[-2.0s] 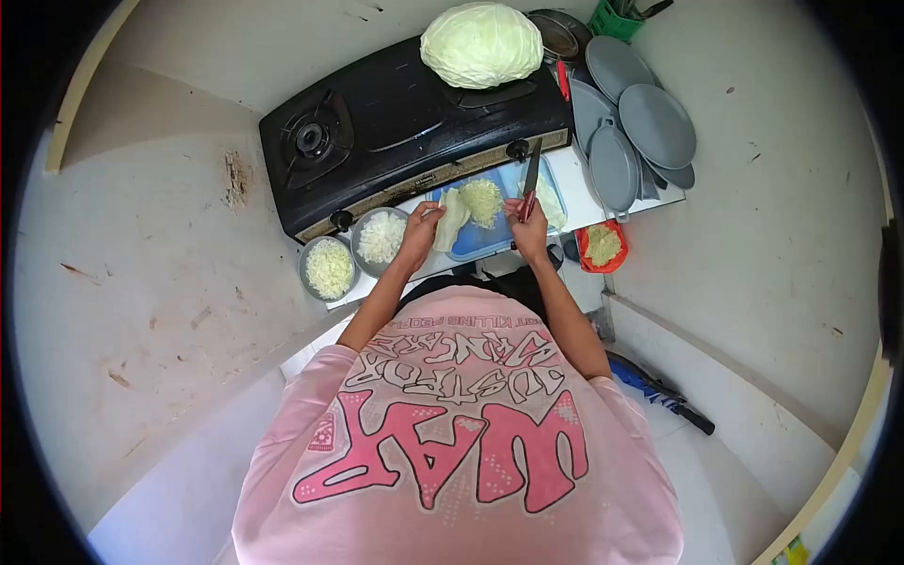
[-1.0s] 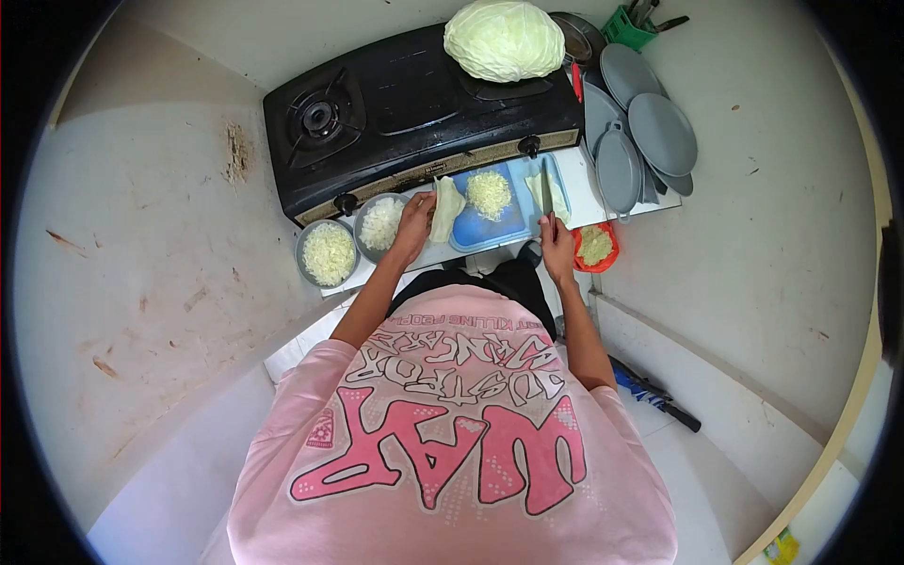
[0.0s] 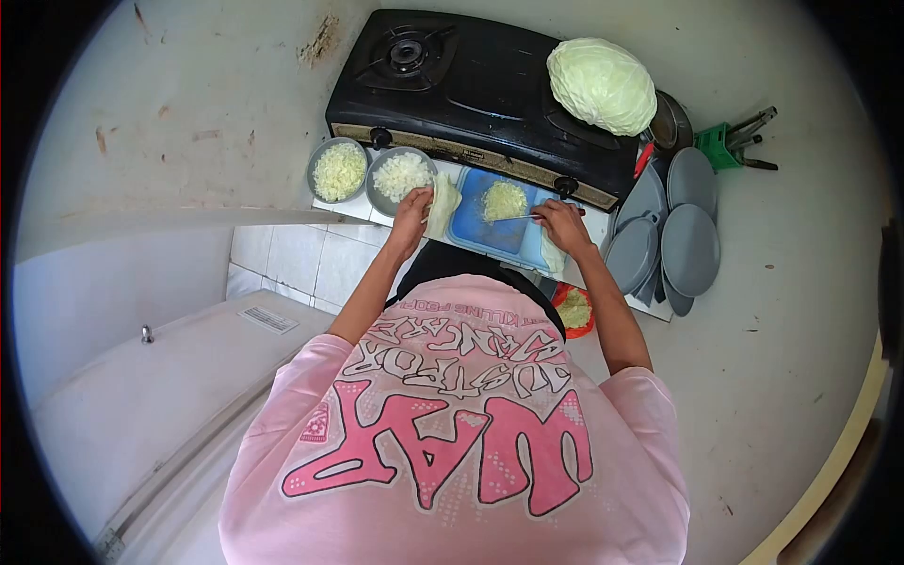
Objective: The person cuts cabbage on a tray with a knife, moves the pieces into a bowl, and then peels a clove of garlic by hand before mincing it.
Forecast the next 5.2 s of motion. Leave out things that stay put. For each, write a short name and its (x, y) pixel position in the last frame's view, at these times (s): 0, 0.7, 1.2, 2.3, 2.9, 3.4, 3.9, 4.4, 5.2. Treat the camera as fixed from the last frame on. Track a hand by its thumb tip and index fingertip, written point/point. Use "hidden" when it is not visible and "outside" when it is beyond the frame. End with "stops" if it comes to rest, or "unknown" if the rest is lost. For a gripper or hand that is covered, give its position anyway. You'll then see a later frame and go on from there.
knife with dark red handle: (533, 216) (521, 229) (519, 216) (548, 225) (544, 225) (530, 210) (516, 213) (543, 233) (528, 253)
cabbage leaf piece: (442, 205) (450, 209) (450, 208) (453, 208) (454, 210) (457, 206) (454, 207) (485, 216) (490, 225)
left hand: (429, 192)/(436, 192) (437, 195)/(443, 196) (437, 195)/(443, 195) (437, 193)/(446, 196) (438, 196)/(446, 199) (439, 192)/(448, 194) (435, 194)/(446, 193) (480, 217)/(483, 206) (468, 231)/(481, 216)
right hand: (540, 222)/(535, 213) (532, 234)/(528, 226) (526, 224)/(524, 216) (556, 234)/(561, 225) (553, 233)/(558, 225) (537, 218)/(542, 210) (521, 221)/(527, 213) (552, 247)/(557, 242) (527, 271)/(536, 272)

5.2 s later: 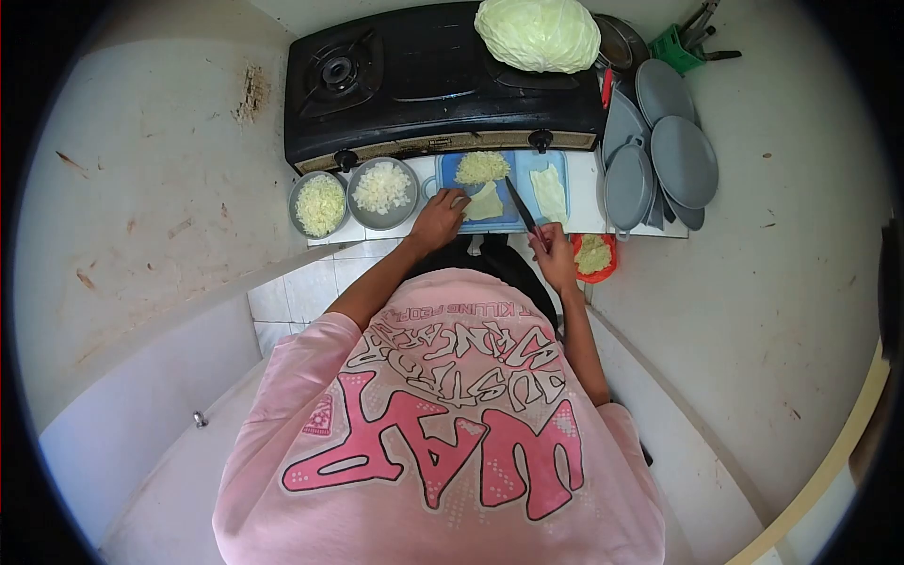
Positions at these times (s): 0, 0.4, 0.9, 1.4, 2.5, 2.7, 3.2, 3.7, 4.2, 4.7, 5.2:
knife with dark red handle: (527, 218) (492, 234) (489, 230) (489, 213) (494, 235) (500, 242) (499, 243) (491, 229) (501, 248) (499, 234) (494, 239)
cabbage leaf piece: (480, 203) (480, 205) (481, 205) (481, 203) (483, 204) (483, 204) (483, 205) (483, 204) (482, 204) (473, 209) (463, 210)
right hand: (531, 236)/(541, 234) (492, 249)/(501, 248) (491, 251)/(502, 251) (492, 233)/(493, 231) (496, 251)/(508, 248) (503, 261)/(513, 261) (502, 260)/(512, 262) (497, 247)/(504, 245) (507, 269)/(515, 270) (502, 252)/(515, 253) (496, 264)/(508, 266)

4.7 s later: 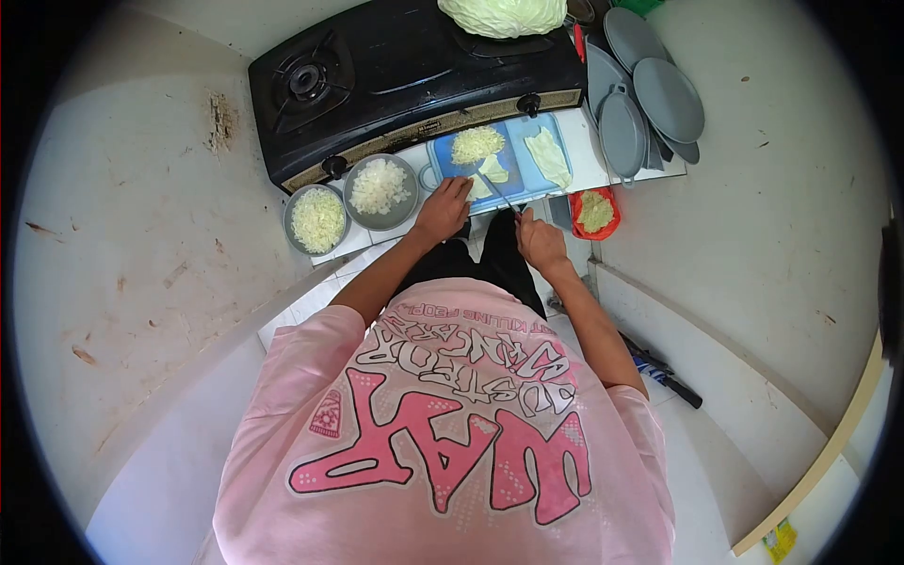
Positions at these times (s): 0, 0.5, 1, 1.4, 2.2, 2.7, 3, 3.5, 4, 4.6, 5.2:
knife with dark red handle: (510, 206) (507, 212) (489, 216) (488, 209) (482, 207) (485, 206) (498, 220) (509, 229) (504, 228) (496, 221) (504, 213)
cabbage leaf piece: (479, 186) (469, 189) (463, 192) stops
left hand: (469, 205)/(470, 182) (457, 202)/(461, 181) (452, 203)/(454, 185) (452, 204)/(456, 186) (454, 205)/(456, 188) (458, 203)/(456, 187) (456, 204)/(455, 186) (459, 204)/(457, 186) (459, 204)/(458, 187) (458, 204)/(457, 186) (452, 201)/(451, 180)
right hand: (518, 223)/(530, 221) (515, 236)/(527, 236) (491, 233)/(503, 228) (491, 224)/(503, 218) (490, 220)/(497, 216) (496, 220)/(503, 219) (505, 231)/(514, 231) (518, 243)/(525, 241) (508, 241)/(520, 237) (506, 236)/(513, 232) (509, 229)/(521, 227)

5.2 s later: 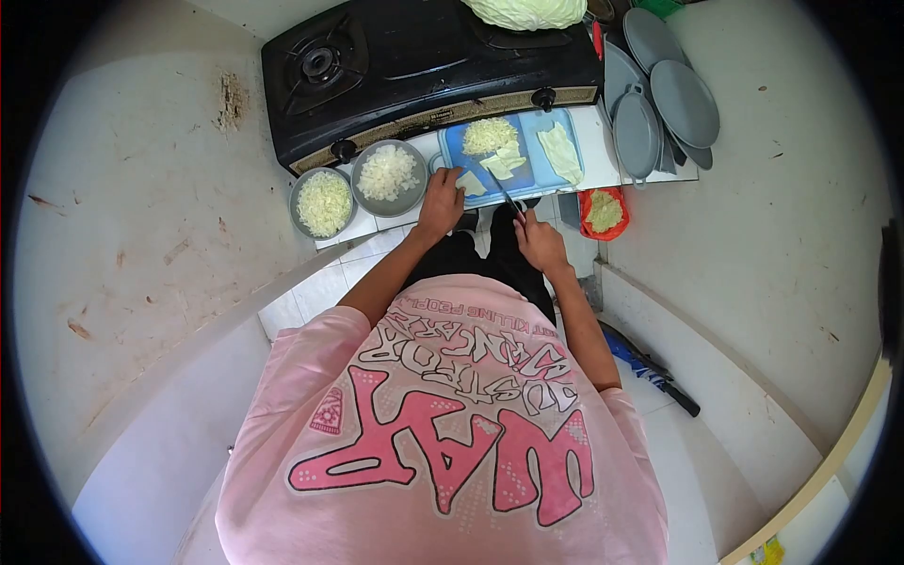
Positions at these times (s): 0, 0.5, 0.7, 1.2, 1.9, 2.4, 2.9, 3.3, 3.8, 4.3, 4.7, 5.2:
knife with dark red handle: (513, 206) (528, 218) (534, 217) (559, 214) (581, 213) (543, 187) (531, 161) (530, 160) (534, 158) (544, 168) stops
cabbage leaf piece: (470, 184) (477, 187) (477, 187) (477, 187) (477, 187) (477, 187) (473, 183) (476, 167) (489, 155) (517, 157) (586, 130) (636, 139)
cut cabbage leaf strips: (503, 162) (504, 163) (509, 162) (527, 163) (569, 167) (558, 164) (558, 164) (558, 164) (558, 164) hidden hidden hidden
left hand: (461, 191)/(461, 170) (470, 177)/(474, 161) (494, 180)/(504, 163) (514, 174)/(525, 165) (555, 178)/(565, 162) (476, 186)/(486, 168) (464, 178)/(468, 158) (474, 162)/(473, 148) (486, 150)/(487, 148) (519, 152)/(522, 143) (590, 116)/(592, 108) (642, 120)/(641, 117)
right hand: (517, 223)/(529, 221) (528, 239)/(536, 239) (534, 237)/(542, 236) (556, 236)/(562, 236) (576, 231)/(581, 236) (542, 199)/(549, 197) (527, 183)/(543, 165) (523, 185)/(544, 165) (531, 181)/(550, 168) (548, 159)/(544, 154) (607, 130)/(597, 129) (663, 137)/(653, 134)

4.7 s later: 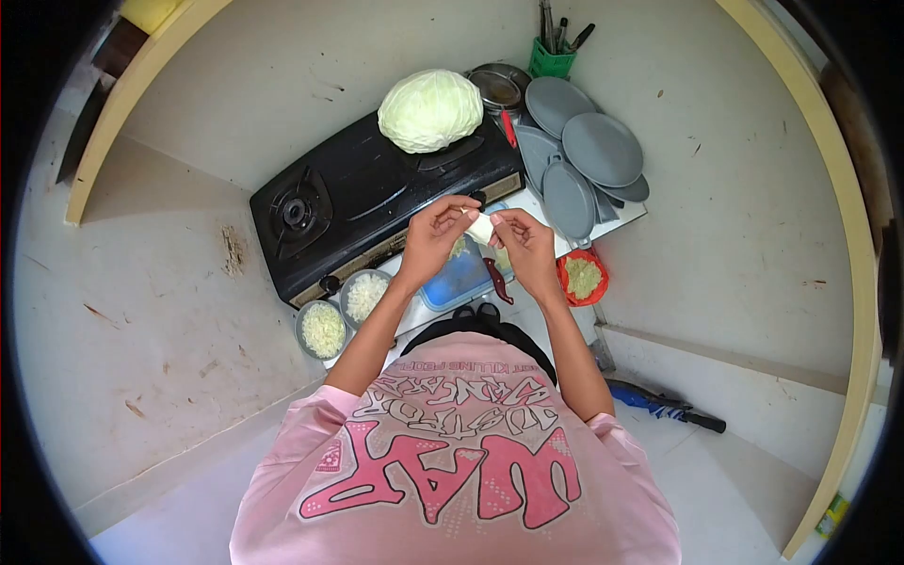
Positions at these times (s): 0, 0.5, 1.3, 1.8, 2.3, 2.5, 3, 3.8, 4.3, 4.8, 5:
cabbage leaf piece: (480, 227) (511, 221) (523, 223) (531, 227) (528, 234) (530, 233) (528, 234) (515, 230) (513, 237) stops
left hand: (475, 216)/(478, 208) (504, 205)/(508, 201) (515, 212)/(519, 203) (523, 209)/(526, 204) (521, 217)/(522, 213) (523, 223)/(525, 218) (515, 230)/(516, 218) (511, 235)/(509, 229) (502, 233)/(504, 237) (502, 245)/(505, 236) (502, 247)/(505, 237)
right hand: (494, 221)/(490, 222) (527, 209)/(522, 210) (533, 215)/(531, 205) (537, 219)/(534, 209) (536, 230)/(533, 219) (535, 230)/(532, 219) (531, 228)/(526, 222) (521, 235)/(518, 226) (518, 245)/(515, 233) stops

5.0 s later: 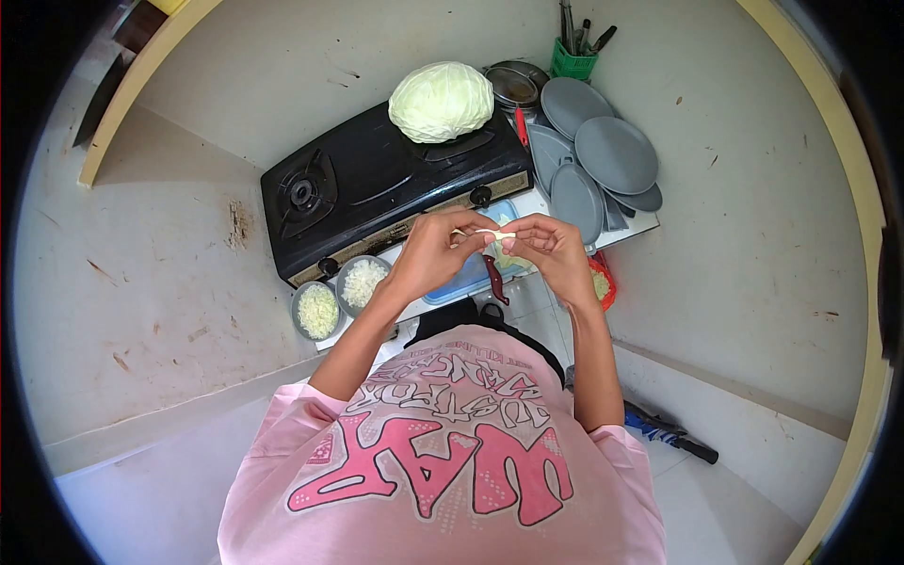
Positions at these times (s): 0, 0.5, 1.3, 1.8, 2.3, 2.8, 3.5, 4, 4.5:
cabbage leaf piece: (499, 234) (502, 230) (510, 231) (501, 226) (470, 225) (427, 264) (429, 269) (435, 278) (435, 273)
left hand: (487, 240)/(492, 230) (491, 232)/(492, 225) (496, 230)/(501, 223) (499, 240)/(503, 219) (475, 237)/(483, 231) (425, 270)/(425, 267) (424, 279)/(426, 271) stops
right hand: (507, 244)/(504, 230) (507, 242)/(506, 228) (514, 240)/(517, 223) (510, 240)/(517, 221) (485, 251)/(497, 227) (494, 279)/(501, 274) (489, 284)/(498, 268) (498, 286)/(505, 268) (495, 293)/(494, 286)

